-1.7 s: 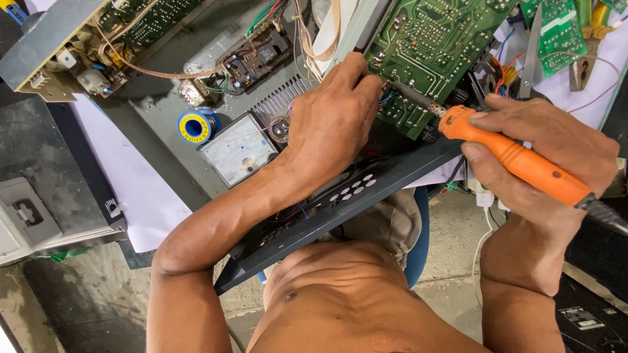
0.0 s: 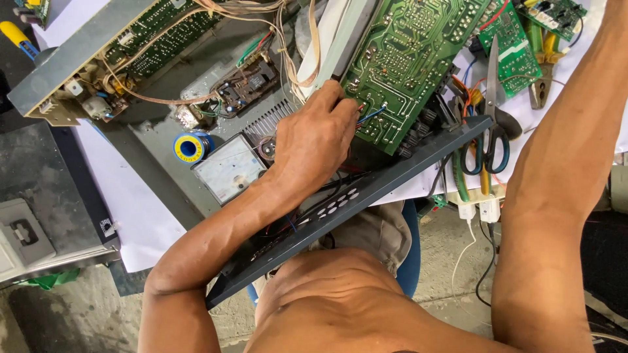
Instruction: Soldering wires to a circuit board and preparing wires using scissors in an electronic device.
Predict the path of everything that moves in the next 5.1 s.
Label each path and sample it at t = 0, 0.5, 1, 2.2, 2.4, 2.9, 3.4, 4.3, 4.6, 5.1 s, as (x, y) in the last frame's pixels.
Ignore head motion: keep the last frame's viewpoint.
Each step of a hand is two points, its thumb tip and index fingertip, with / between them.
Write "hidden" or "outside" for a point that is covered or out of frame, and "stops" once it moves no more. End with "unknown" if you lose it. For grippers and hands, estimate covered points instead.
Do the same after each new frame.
scissors with black and teal handles: (490, 113) (490, 113) (490, 113) (490, 113) (490, 113) (490, 113) (525, 135) (500, 163) (419, 181) (458, 166)
thin pinkish-brown wire: (561, 83) hidden hidden (580, 109) (573, 107) (494, 178) (470, 175) (411, 242) (412, 225) (402, 186)
thin red wire: (360, 108) (359, 108) (356, 116) (350, 128) (330, 137) stops
left hand: (355, 111)/(346, 116) (355, 111)/(347, 113) (348, 127)/(346, 121) (356, 138)/(346, 123) (386, 147)/(385, 121) (497, 60)/(498, 89) (381, 178)/(405, 143) (386, 241)/(402, 230) (398, 238)/(419, 211) (387, 187)/(388, 186)

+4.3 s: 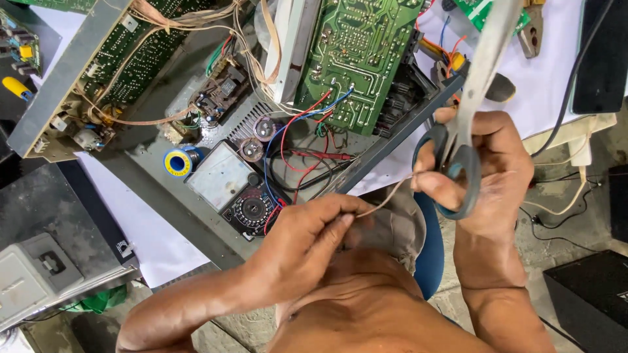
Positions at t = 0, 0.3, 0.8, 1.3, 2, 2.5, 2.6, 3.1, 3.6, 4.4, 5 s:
scissors with black and teal handles: (465, 116) (391, 151) (427, 129) (383, 170) (380, 171) (383, 174) (385, 174) (392, 176) (497, 122) (475, 65) (477, 70)
thin pinkish-brown wire: (368, 212) (373, 195) (352, 156) (302, 237) (327, 213) (330, 217) (331, 218) (336, 222) (335, 216) (370, 206) (379, 246)
left hand: (349, 216)/(367, 203) (363, 212)/(377, 180) (342, 160)/(347, 159) (343, 156)/(355, 151) (347, 161)/(357, 157) (352, 165)/(359, 164) (358, 168)/(367, 163) (384, 176)/(372, 177) (368, 158)/(361, 153) (361, 214)/(376, 224) (380, 252)/(358, 269)
right hand: (419, 177)/(453, 134) (374, 202)/(390, 152) (396, 188)/(419, 121) (376, 219)/(392, 152) (385, 199)/(388, 156) (400, 209)/(391, 160) (393, 202)/(392, 160) (385, 211)/(398, 162) (463, 136)/(506, 107) (466, 112)/(466, 79) (382, 253)/(388, 236)

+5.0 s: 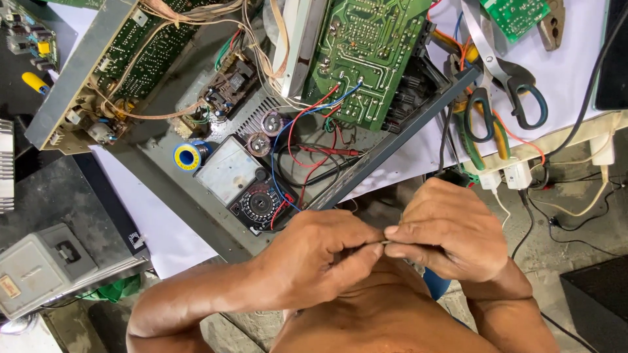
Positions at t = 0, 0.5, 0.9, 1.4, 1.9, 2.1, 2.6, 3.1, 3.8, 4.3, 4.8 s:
thin pinkish-brown wire: (381, 243) (377, 288) (355, 294) (344, 287) (352, 271) (351, 280) (333, 288) (338, 280) (345, 280) (325, 275) (292, 284)
left hand: (380, 249)/(359, 266) (373, 304)/(386, 284) (361, 301)/(360, 299) (348, 292)/(354, 286) (352, 278)/(362, 276) (351, 285)/(357, 275) (333, 292)/(340, 286) (336, 287)/(344, 279) (343, 288)/(353, 282) (329, 283)/(340, 273) (295, 294)/(315, 283)
right hand: (385, 251)/(390, 233) (400, 288)/(390, 277) (368, 292)/(380, 285) (353, 284)/(374, 281) (353, 271)/(378, 266) (352, 277)/(370, 272) (337, 290)/(345, 280) (340, 282)/(346, 272) (346, 278)/(355, 267) (320, 276)/(328, 263) (284, 289)/(290, 273)

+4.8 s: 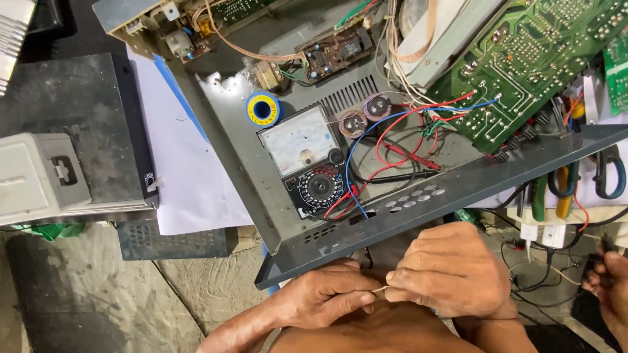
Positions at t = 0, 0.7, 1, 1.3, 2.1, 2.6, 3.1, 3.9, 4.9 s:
thin pinkish-brown wire: (377, 290) (379, 290) (381, 283) (376, 273) (373, 269) (379, 275) (361, 261) (315, 225) (381, 159)
left hand: (369, 301)/(388, 294) (375, 301)/(386, 285) (370, 291)/(390, 278) (367, 284)/(384, 273) (365, 275)/(370, 268) (346, 284)/(374, 277) outside (310, 231)/(317, 221) (382, 167)/(377, 169)
right hand: (383, 296)/(396, 281) (383, 291)/(393, 275) (390, 285)/(402, 271) (416, 278)/(423, 266) (451, 224)/(451, 217) (452, 225)/(448, 218) (462, 248)/(453, 232) (483, 326)/(470, 317) (514, 251)/(499, 233)

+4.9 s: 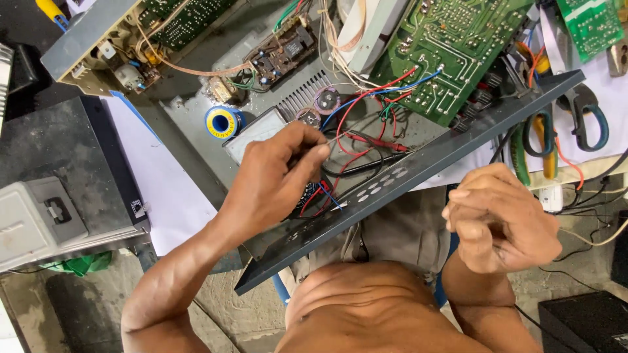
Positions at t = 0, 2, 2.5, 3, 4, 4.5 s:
thin pinkish-brown wire: (324, 145) (343, 96) (327, 111) (338, 121) (341, 166) (331, 148)
left hand: (324, 152)/(323, 155) (337, 101)/(336, 101) (317, 124)/(321, 122) (329, 132)/(334, 131) (329, 174)/(331, 164) (289, 158)/(296, 154)
right hand: (465, 214)/(453, 199) (626, 129)/(593, 120) unknown

